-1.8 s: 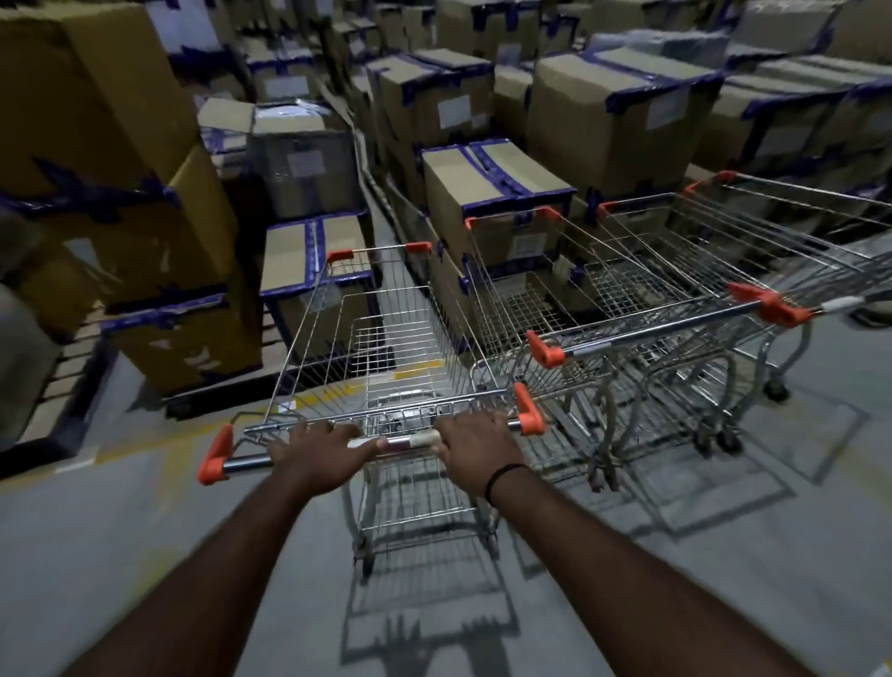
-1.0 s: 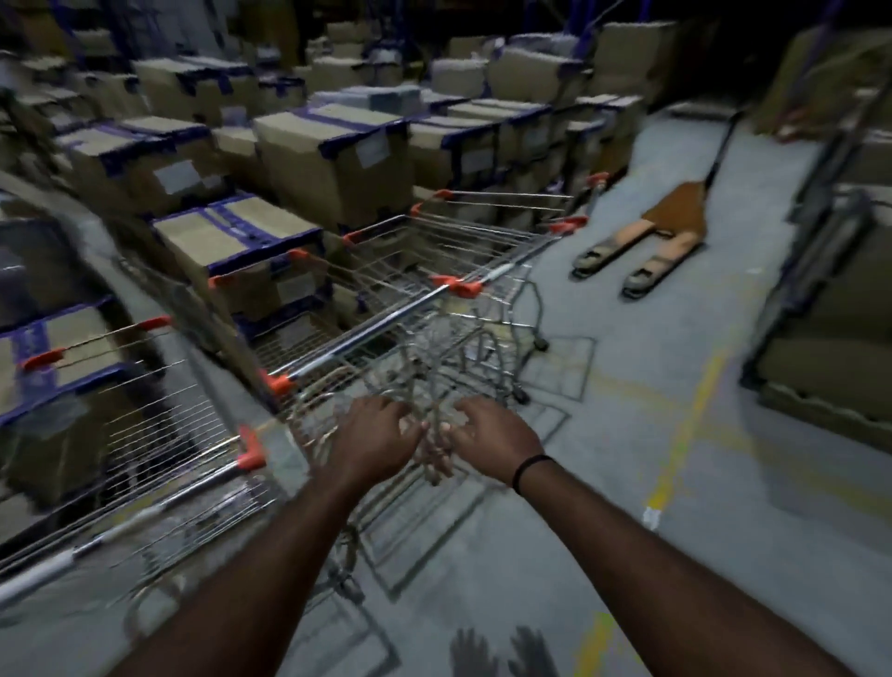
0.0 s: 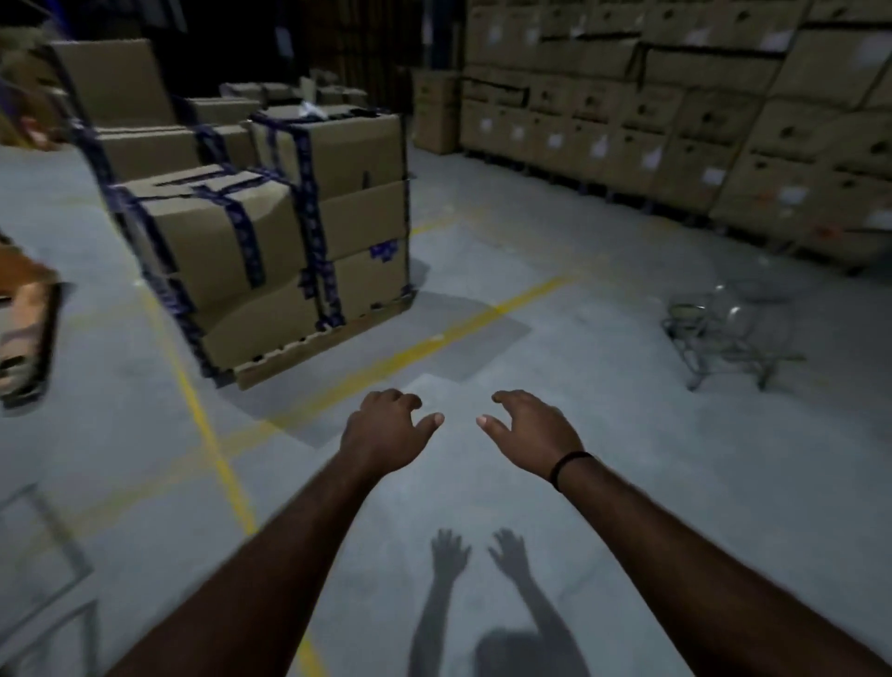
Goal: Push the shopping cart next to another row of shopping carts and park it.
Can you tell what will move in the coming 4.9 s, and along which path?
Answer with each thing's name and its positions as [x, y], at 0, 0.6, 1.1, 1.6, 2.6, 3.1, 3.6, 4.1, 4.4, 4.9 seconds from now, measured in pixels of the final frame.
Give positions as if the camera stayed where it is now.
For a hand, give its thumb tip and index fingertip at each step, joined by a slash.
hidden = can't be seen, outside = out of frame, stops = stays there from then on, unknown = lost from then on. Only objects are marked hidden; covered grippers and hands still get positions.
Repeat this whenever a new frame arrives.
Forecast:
metal shopping cart with one orange front corner: [739, 300] [739, 300] [739, 300] [739, 300] [739, 300] [846, 203] [864, 213] [867, 222] [879, 230] outside
left hand: [439, 412]/[416, 403] [615, 339]/[598, 333] [760, 278]/[741, 277] [810, 242]/[794, 245] outside/[862, 221] [856, 226]/[836, 236] [859, 234]/[858, 247] [890, 250]/[882, 263] outside outside
right hand: [481, 414]/[496, 394] [663, 349]/[684, 347] [789, 283]/[808, 286] [827, 247]/[845, 250] outside [875, 217]/[872, 226] [881, 230]/[880, 239] outside/[891, 246] outside outside/[881, 271]

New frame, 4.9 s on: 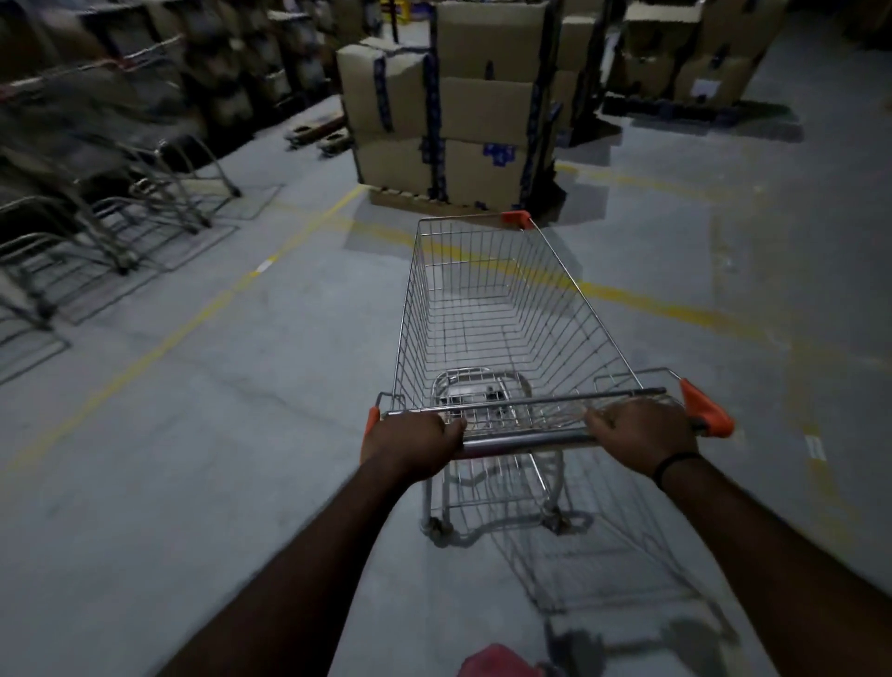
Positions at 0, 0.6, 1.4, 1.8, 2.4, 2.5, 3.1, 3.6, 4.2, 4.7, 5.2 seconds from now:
metal shopping cart with one orange front corner: [491, 342] [323, 348] [115, 336] outside outside outside outside outside outside outside outside
left hand: [462, 416]/[439, 447] [246, 432]/[246, 442] [50, 398]/[66, 430] outside outside outside outside outside outside outside outside
right hand: [580, 407]/[610, 426] [368, 384]/[409, 399] [173, 329]/[218, 333] [53, 330]/[104, 333] outside outside outside outside outside outside outside

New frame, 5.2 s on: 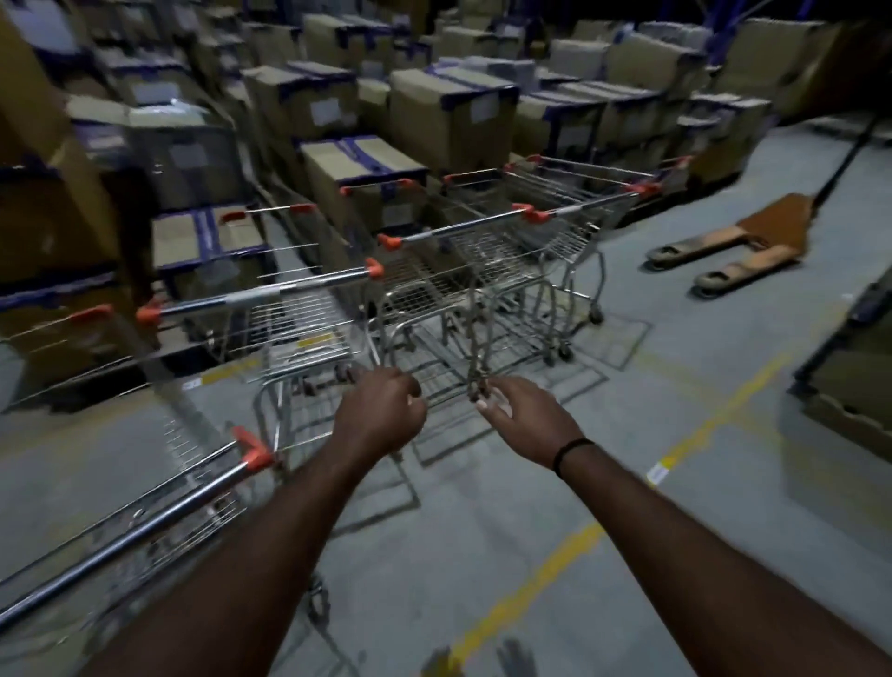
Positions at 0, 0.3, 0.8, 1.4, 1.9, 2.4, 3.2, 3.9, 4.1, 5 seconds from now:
metal shopping cart with orange corners: [583, 207] [583, 207] [583, 207] [583, 207] [583, 207] [583, 207] [574, 214] [598, 222] [601, 227] [639, 244]
left hand: [421, 400]/[412, 403] [610, 364]/[590, 363] [761, 332]/[741, 323] [801, 254]/[781, 253] [794, 201]/[769, 202] [721, 152]/[699, 166] [680, 174]/[653, 197] [714, 185]/[687, 209] [722, 198]/[692, 216] [780, 220]/[738, 236]
right hand: [476, 398]/[487, 378] [661, 362]/[665, 344] [803, 325]/[808, 318] [818, 242]/[819, 240] [815, 188]/[806, 191] [744, 155]/[731, 167] [684, 173]/[683, 180] [720, 185]/[723, 186] [742, 184]/[730, 195] [803, 208]/[785, 217]

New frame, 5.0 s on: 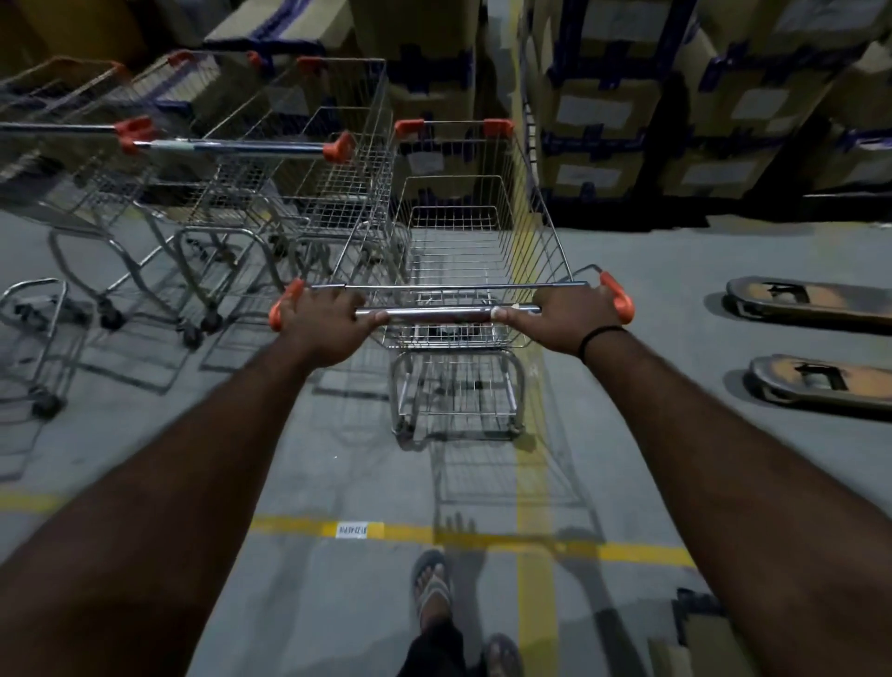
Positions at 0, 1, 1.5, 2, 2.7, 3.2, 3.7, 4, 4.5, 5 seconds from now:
metal shopping cart with orange corners: [457, 248] [459, 294] [455, 305] [449, 327] [452, 345] [451, 346] [453, 347] [468, 342] stops
left hand: [387, 309]/[361, 300] [361, 420]/[328, 411] [342, 466]/[310, 443] [327, 523]/[295, 496] [301, 580]/[271, 551] [297, 599]/[267, 561] [289, 591]/[280, 544] [304, 516]/[283, 508] [185, 413]/[179, 402] [3, 288]/[22, 286]
right hand: [495, 311]/[535, 315] [486, 428]/[538, 424] [474, 475]/[532, 455] [475, 531]/[543, 529] [460, 607]/[537, 591] [458, 621]/[537, 608] [440, 621]/[516, 606] [380, 508]/[443, 522] [177, 404]/[242, 405] outside/[71, 278]

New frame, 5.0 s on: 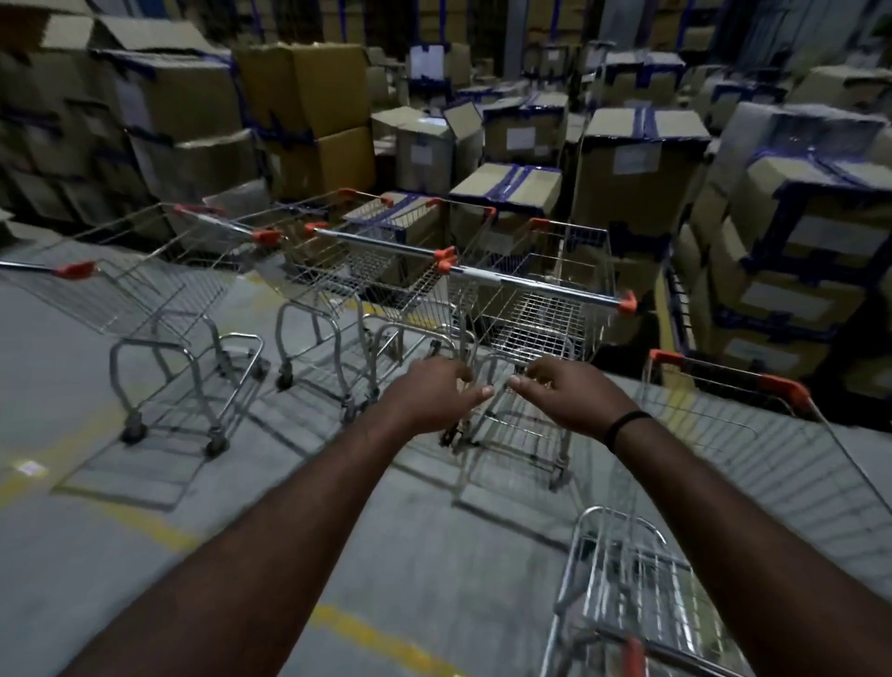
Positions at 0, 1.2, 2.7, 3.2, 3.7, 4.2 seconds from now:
metal shopping cart with white handle label: [541, 304] [543, 276] [497, 332] [490, 365] [472, 409] [446, 436]
left hand: [493, 386]/[468, 381] [497, 278]/[484, 280] [432, 350]/[417, 350] [412, 395]/[398, 385] [380, 455]/[357, 442] [342, 495]/[333, 472]
right hand: [506, 378]/[522, 386] [549, 287]/[565, 298] [496, 373]/[528, 397] [480, 417]/[515, 445] [464, 487]/[506, 505] [434, 540]/[480, 564]

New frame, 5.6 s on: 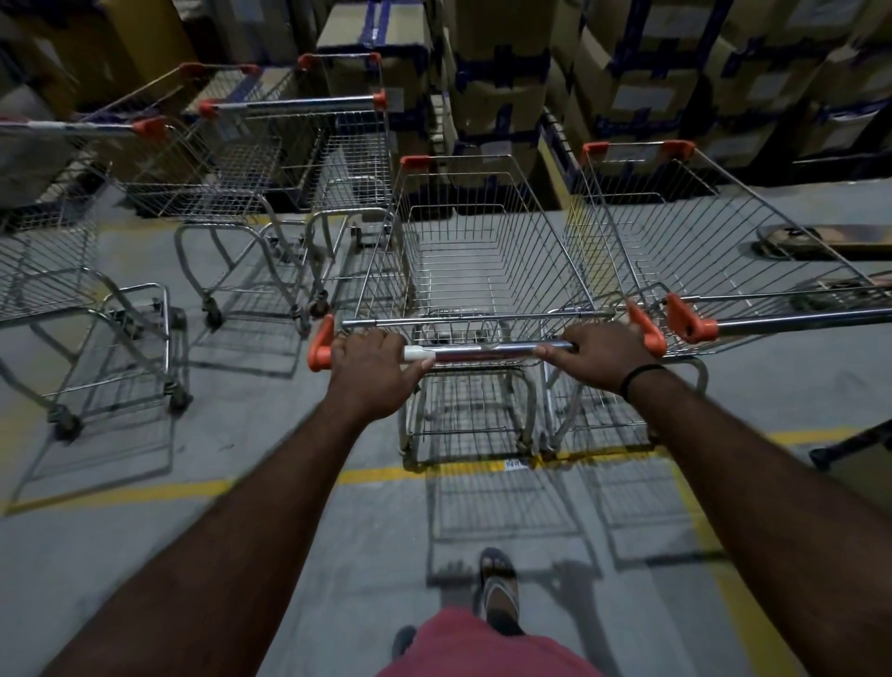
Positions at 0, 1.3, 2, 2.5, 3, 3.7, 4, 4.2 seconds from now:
left hand: [428, 357]/[398, 353] [431, 380]/[407, 372] [434, 350]/[414, 378] [389, 298]/[373, 323] [164, 249]/[168, 277] [172, 170]/[169, 167] [202, 134]/[200, 137] [221, 115]/[220, 115]
right hand: [535, 347]/[572, 360] [545, 359]/[579, 372] [538, 356]/[564, 366] [416, 306]/[443, 306] [186, 271]/[221, 272] [176, 170]/[194, 153] [217, 137]/[237, 130] [241, 121]/[267, 113]

